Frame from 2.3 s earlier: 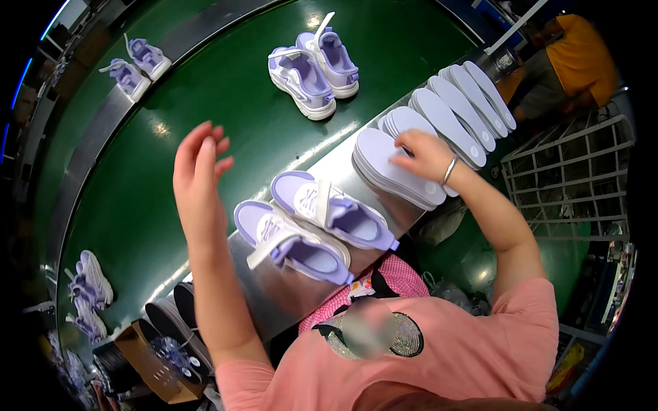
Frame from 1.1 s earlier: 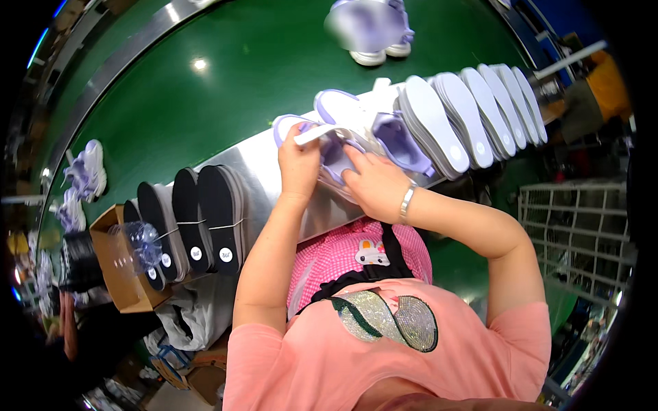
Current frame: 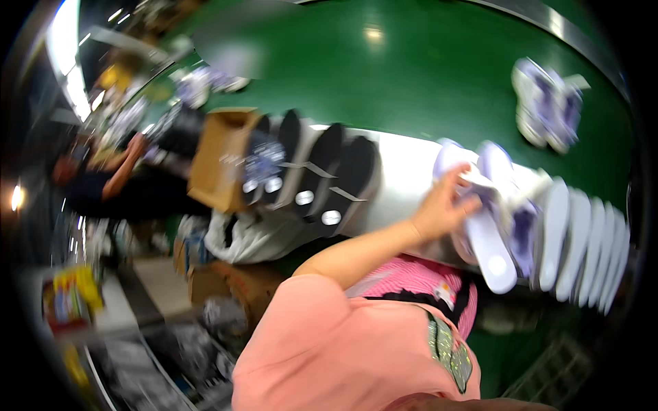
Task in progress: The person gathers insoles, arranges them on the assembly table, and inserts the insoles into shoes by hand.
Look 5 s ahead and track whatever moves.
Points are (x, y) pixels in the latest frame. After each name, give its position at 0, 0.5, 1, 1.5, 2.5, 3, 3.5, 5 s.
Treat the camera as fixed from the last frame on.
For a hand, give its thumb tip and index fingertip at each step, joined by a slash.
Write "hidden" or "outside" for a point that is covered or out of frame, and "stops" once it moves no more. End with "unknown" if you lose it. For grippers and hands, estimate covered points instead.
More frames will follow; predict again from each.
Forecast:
white and purple sneaker: (458, 190) (466, 193) (466, 193) (466, 193) (456, 191) (456, 173) (454, 175) (460, 194)
pale lavender insole: (489, 245) (500, 232) (500, 232) (500, 232) (473, 226) (473, 199) hidden (472, 222)
left hand: (469, 204)/(462, 171) (348, 333)/(349, 328) (347, 333)/(353, 325) (349, 311)/(356, 302) (471, 182)/(466, 175) (473, 179)/(467, 172) (463, 193)/(468, 178) (465, 182)/(467, 184)

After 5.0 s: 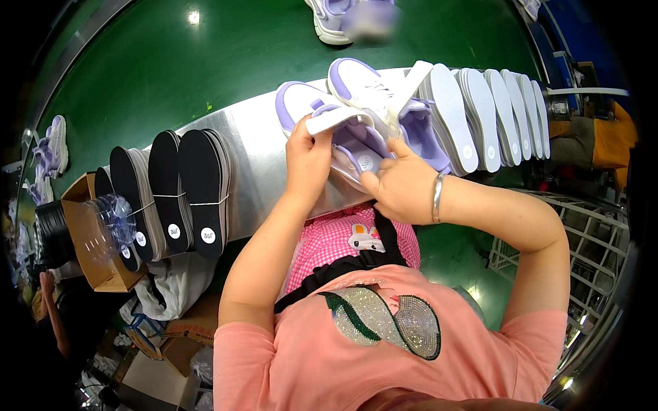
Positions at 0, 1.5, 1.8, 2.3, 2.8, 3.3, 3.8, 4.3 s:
white and purple sneaker: (331, 132) (296, 129) stops
white and purple sneaker: (389, 111) (389, 111) (389, 111) (389, 111) (394, 124) (381, 116) (377, 120) (375, 120)
pale lavender insole: (360, 154) (301, 150) stops
pale lavender insole: (483, 118) (483, 118) (483, 118) (483, 118) (480, 114) (419, 150) (404, 133) (390, 137)
left hand: (329, 118)/(334, 118) (375, 188)/(378, 168) (182, 197)/(183, 181) (100, 206)/(82, 196) (403, 99)/(382, 85) (390, 92)/(374, 93) (380, 96)/(367, 99) (383, 99)/(370, 97)
right hand: (381, 197)/(373, 183) (392, 188)/(392, 174) (417, 275)/(417, 271) (460, 201)/(457, 195) (478, 121)/(491, 119) (409, 146)/(415, 142) (417, 157)/(420, 152) (399, 155)/(394, 146)

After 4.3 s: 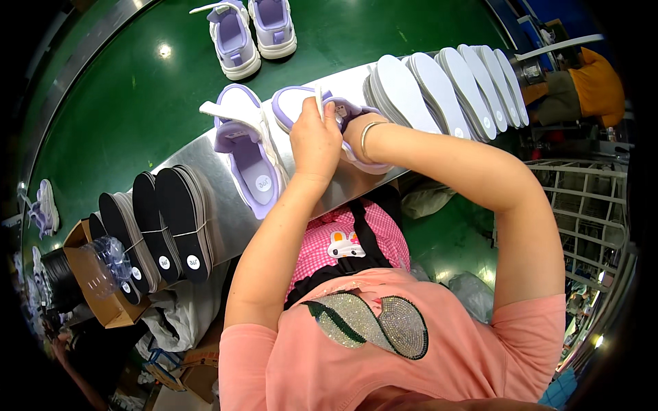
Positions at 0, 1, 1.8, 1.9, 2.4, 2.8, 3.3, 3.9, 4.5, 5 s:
white and purple sneaker: (248, 150) (238, 141) (108, 121) (117, 126) (112, 126) (112, 126) hidden hidden hidden hidden
white and purple sneaker: (331, 125) (301, 138) (150, 97) (161, 101) (150, 105) (150, 105) hidden hidden hidden hidden
pale lavender insole: (255, 170) (242, 163) hidden hidden hidden hidden hidden hidden hidden hidden
pale lavender insole: (343, 140) (311, 157) hidden hidden hidden hidden hidden hidden hidden hidden
pair of white and purple sneakers: (254, 35) (254, 35) (241, 40) (252, 59) (335, 118) (318, 116) stops
left hand: (331, 103)/(321, 104) (306, 176)/(248, 129) (144, 114)/(121, 101) (150, 98)/(133, 84) (290, 295)/(294, 275) (287, 327)/(282, 305) (282, 333)/(280, 334) (257, 322)/(263, 327) (293, 308)/(300, 306) (301, 294)/(310, 286)
right hand: (364, 155)/(358, 146) (326, 216)/(330, 198) (238, 79)/(232, 61) (244, 78)/(242, 61) (384, 134)/(365, 114) (369, 280)/(359, 266) (314, 307)/(303, 285) (315, 294)/(295, 281) (319, 303)/(297, 284) (321, 307)/(290, 288)

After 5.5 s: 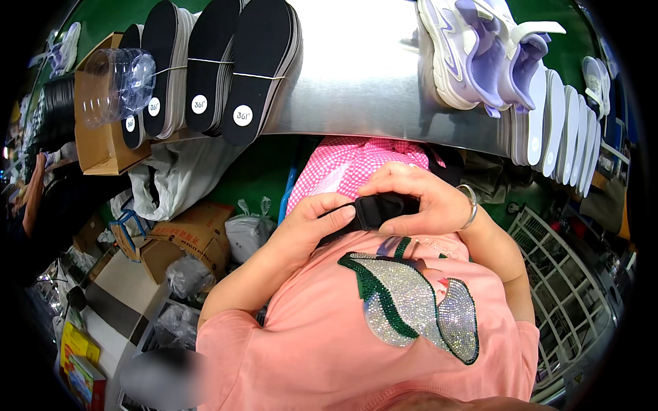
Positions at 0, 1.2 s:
right hand: (386, 234)/(365, 196) (388, 184)/(387, 179)

